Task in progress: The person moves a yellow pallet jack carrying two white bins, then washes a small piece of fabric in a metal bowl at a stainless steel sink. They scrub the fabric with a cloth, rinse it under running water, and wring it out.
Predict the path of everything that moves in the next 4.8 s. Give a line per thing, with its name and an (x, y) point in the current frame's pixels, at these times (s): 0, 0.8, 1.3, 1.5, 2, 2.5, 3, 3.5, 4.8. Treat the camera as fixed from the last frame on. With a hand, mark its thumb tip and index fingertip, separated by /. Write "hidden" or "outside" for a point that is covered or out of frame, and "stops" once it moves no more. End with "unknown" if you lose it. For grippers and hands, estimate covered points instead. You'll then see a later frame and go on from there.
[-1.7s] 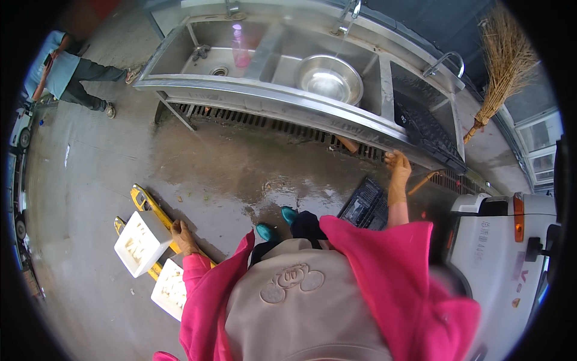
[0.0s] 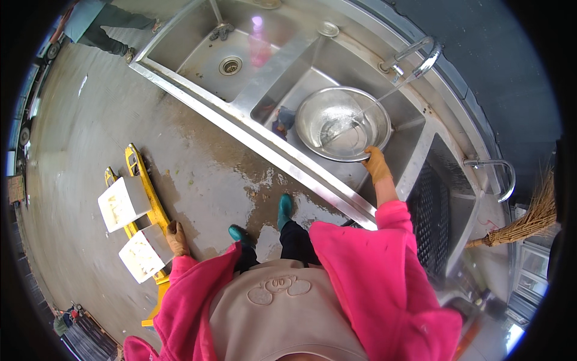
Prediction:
round stainless steel bowl: (343, 124) (364, 125) (166, 199) (142, 221) (137, 237) (125, 257) (130, 189) (269, 111) (358, 114)
left hand: (177, 223)/(175, 221) (173, 242)/(172, 241) (166, 298)/(167, 298) (187, 315)/(189, 314) (222, 321)/(225, 320) (220, 315)/(225, 314) (215, 325)/(218, 324) (171, 302)/(173, 302) (170, 290)/(170, 292)
right hand: (363, 156)/(365, 151) (415, 174)/(414, 165) (211, 207)/(206, 202) (164, 217)/(159, 214) (126, 230)/(126, 222) (114, 252)/(106, 255) (150, 192)/(150, 191) (317, 161)/(309, 162) (378, 102)/(385, 99)

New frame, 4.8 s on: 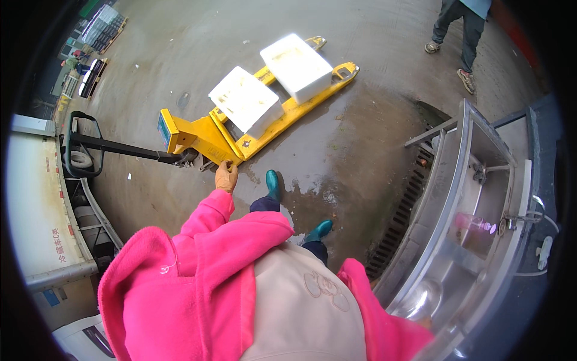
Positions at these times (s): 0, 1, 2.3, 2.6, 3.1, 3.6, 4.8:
left hand: (235, 165)/(230, 162) (220, 138)/(219, 139) (250, 159)/(249, 161) (253, 160)/(252, 162) (250, 157)/(249, 160) (248, 157)/(248, 159) (253, 138)/(253, 140)
right hand: (429, 315)/(430, 318) (267, 104)/(270, 102) (252, 94)/(249, 86) (245, 106)/(241, 98) (251, 107)/(248, 99) (243, 109)/(241, 101) (289, 69)/(290, 62)

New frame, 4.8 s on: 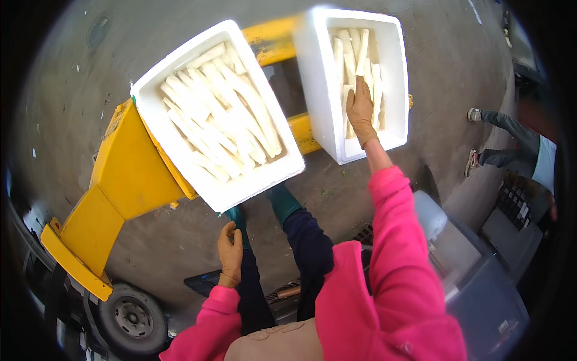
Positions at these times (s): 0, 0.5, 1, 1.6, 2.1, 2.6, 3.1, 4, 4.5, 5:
left hand: (236, 231)/(232, 223) (249, 222)/(243, 215) (255, 216)/(249, 209) (257, 214)/(251, 207) (252, 216)/(246, 209) (249, 226)/(245, 217) (211, 248)/(209, 237) (304, 296)/(302, 282) (367, 331)/(365, 325) (378, 349)/(377, 345)
right hand: (347, 89)/(357, 73) (338, 96)/(339, 78) (324, 76)/(335, 56) (356, 78)/(369, 64) (321, 75)/(318, 57) (383, 93)/(370, 93) (407, 204)/(403, 203) (353, 297)/(351, 293) (370, 348)/(369, 343) (354, 357)/(357, 352)

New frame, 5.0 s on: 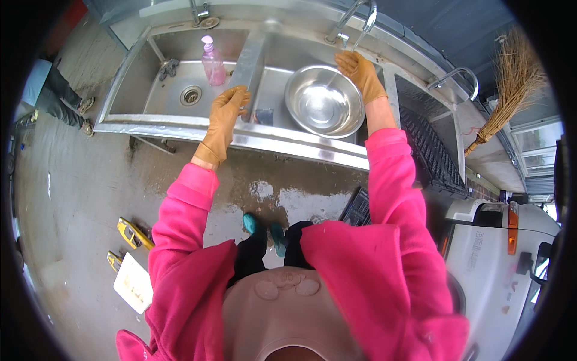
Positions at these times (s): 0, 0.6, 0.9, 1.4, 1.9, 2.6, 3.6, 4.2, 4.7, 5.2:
left hand: (242, 92)/(246, 89) (325, 51)/(330, 53) (346, 52)/(349, 61) (345, 56)/(348, 63) (347, 72)/(350, 75) (332, 65)/(336, 70) (327, 70)/(329, 72) (322, 75)/(324, 73) (287, 77)/(298, 82) (286, 84)/(298, 87)
right hand: (354, 53)/(341, 53) (341, 48)/(329, 47) (348, 53)/(337, 57) (346, 56)/(335, 59) (334, 68)/(327, 73) (333, 66)/(331, 72) (350, 53)/(343, 48) (340, 67)/(338, 76) (344, 83)/(339, 85) (339, 49)/(329, 48)

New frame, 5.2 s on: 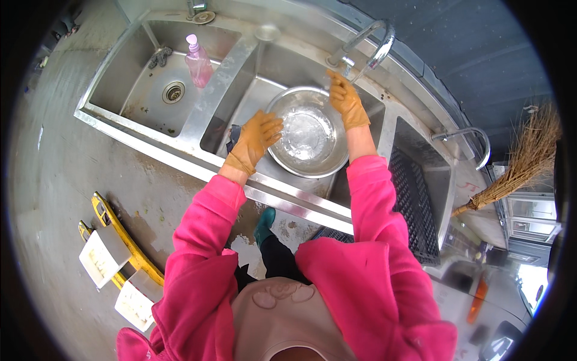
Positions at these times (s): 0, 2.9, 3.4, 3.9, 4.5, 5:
left hand: (261, 111)/(276, 114) (94, 184)/(100, 172) (107, 183)/(114, 175) (122, 186)/(128, 180) (139, 163)/(145, 157) (143, 159)/(149, 154)

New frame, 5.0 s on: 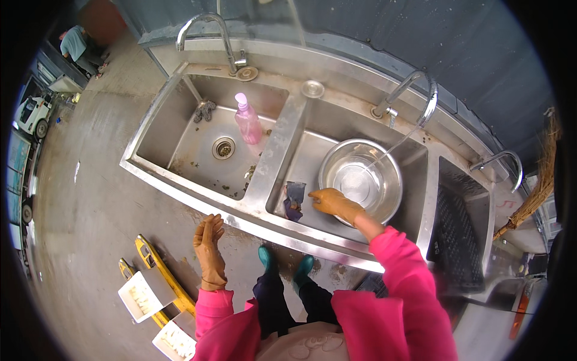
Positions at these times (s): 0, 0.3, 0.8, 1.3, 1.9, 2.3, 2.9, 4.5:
small dark blue and pink cloth: (294, 200) (292, 200) (290, 204) (354, 196) (349, 189) stops
left hand: (208, 222)/(213, 217) (190, 237)/(194, 232) (177, 217)/(181, 213) (182, 180)/(187, 174) (219, 131)/(229, 132) (227, 104)/(235, 103) (253, 102)/(253, 100) (383, 167)/(384, 174)
right hand: (314, 204)/(310, 193) (295, 216)/(285, 199) (295, 209)/(291, 201) (357, 201)/(359, 193) (320, 133)/(318, 127) (260, 90)/(257, 102) (253, 108)/(253, 110) (384, 167)/(367, 168)

